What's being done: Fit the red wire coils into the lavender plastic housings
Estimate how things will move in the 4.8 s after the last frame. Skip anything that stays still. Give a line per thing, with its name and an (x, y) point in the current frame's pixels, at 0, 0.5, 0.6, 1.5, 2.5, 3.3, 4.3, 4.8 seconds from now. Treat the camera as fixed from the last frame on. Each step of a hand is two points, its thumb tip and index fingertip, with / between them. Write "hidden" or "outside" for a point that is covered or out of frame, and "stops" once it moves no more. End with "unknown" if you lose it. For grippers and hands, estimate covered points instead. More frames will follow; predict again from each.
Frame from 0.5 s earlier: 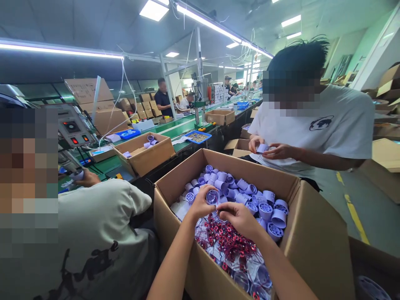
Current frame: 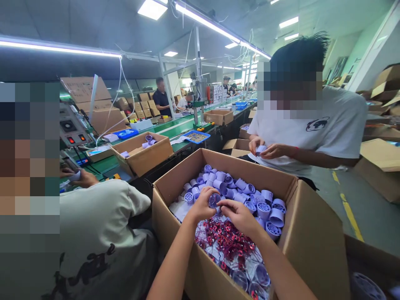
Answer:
lavender plastic housing: (214, 200) (213, 199) (213, 198) (212, 198) (218, 204) (219, 208) (359, 282) hidden
red wire coil: (219, 208) (218, 210) (218, 209) (218, 210) hidden (218, 210) (361, 284) hidden
left hand: (212, 209)/(220, 196) (216, 206)/(219, 195) (214, 207)/(218, 195) (212, 208)/(217, 195) (219, 210)/(225, 199) (215, 216)/(227, 206) (233, 223)/(236, 221) (214, 198)/(210, 198)
right hand: (220, 209)/(214, 208) (218, 213)/(214, 211) (219, 211)/(215, 209) (220, 214)/(214, 212) (219, 202)/(217, 203) (220, 209)/(216, 200) (358, 275)/(356, 270) (209, 217)/(218, 219)

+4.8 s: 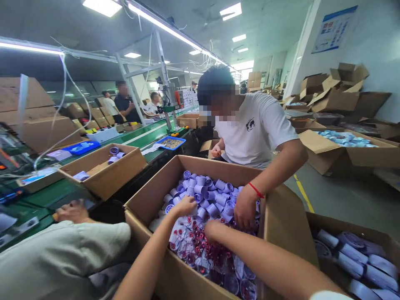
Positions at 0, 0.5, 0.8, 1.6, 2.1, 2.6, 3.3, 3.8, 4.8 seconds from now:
lavender plastic housing: hidden hidden (184, 208) (197, 208) (194, 208) (191, 205) (192, 206) (193, 209) (197, 213)
red wire coil: hidden hidden hidden (202, 196) (201, 202) (201, 196) (203, 207) (202, 209) hidden
right hand: (195, 229)/(204, 229) (199, 221)/(202, 225) (199, 232)/(203, 237) (203, 191)/(197, 197) (196, 199)/(195, 203) (202, 196)/(202, 198) (201, 212)/(198, 206) (200, 213)/(196, 208) (202, 213)/(195, 215)

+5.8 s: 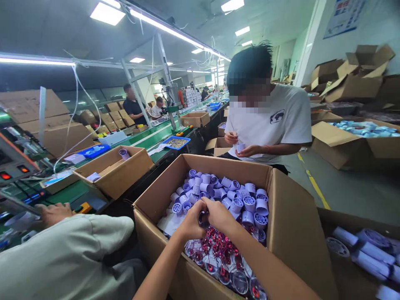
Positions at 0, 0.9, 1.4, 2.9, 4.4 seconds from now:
lavender plastic housing: (204, 218) (204, 208) (201, 214) (227, 194) hidden
red wire coil: (204, 219) (204, 210) (202, 215) (231, 196) hidden
left hand: (202, 230)/(205, 215) (204, 215)/(207, 202) (202, 221)/(206, 210) (215, 204)/(216, 181) (212, 225)/(223, 202)
right hand: (208, 218)/(198, 207) (201, 210)/(198, 191) (202, 215)/(192, 202) (228, 196)/(227, 185) (227, 199)/(224, 202)

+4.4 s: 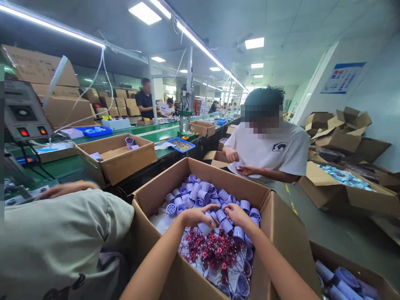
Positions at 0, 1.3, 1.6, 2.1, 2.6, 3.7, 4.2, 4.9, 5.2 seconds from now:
lavender plastic housing: (206, 225) (202, 207) (203, 209) (203, 205) (201, 200) (204, 204) (205, 207) (209, 209) (209, 210)
red wire coil: (224, 210) (211, 197) (212, 201) (218, 196) (215, 200) (210, 220) (211, 217) (211, 213) (211, 212)
left hand: (212, 229)/(222, 211) (204, 203)/(210, 192) (210, 206)/(212, 198) (211, 215)/(211, 204) (207, 206)/(207, 194) (201, 192)/(205, 197) (204, 193)/(209, 199) (210, 198)/(211, 201) (210, 198)/(214, 203)
right hand: (224, 209)/(220, 211) (212, 193)/(209, 195) (213, 197)/(212, 201) (215, 198)/(215, 196) (216, 200)/(213, 199) (212, 224)/(206, 219) (214, 223)/(206, 216) (216, 214)/(207, 215) (215, 212)/(208, 211)

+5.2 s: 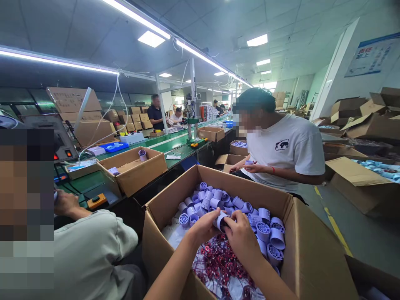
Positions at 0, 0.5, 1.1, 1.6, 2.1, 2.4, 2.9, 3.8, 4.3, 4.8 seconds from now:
left hand: (221, 208)/(226, 214) (220, 205)/(225, 212) (219, 205)/(225, 211) (219, 205)/(226, 212) (223, 209)/(227, 215) (224, 211)/(227, 217) (226, 213)/(226, 221) (226, 214)/(226, 222) (225, 214)/(223, 221) (220, 207)/(222, 217)
right hand: (228, 223)/(220, 223) (227, 219)/(222, 218) (227, 221)/(222, 217) (228, 222)/(222, 218) (230, 225)/(221, 224) (228, 225)/(218, 221) (230, 228)/(223, 231) (229, 229)/(223, 232) (228, 227)/(218, 231) (226, 221)/(222, 215)

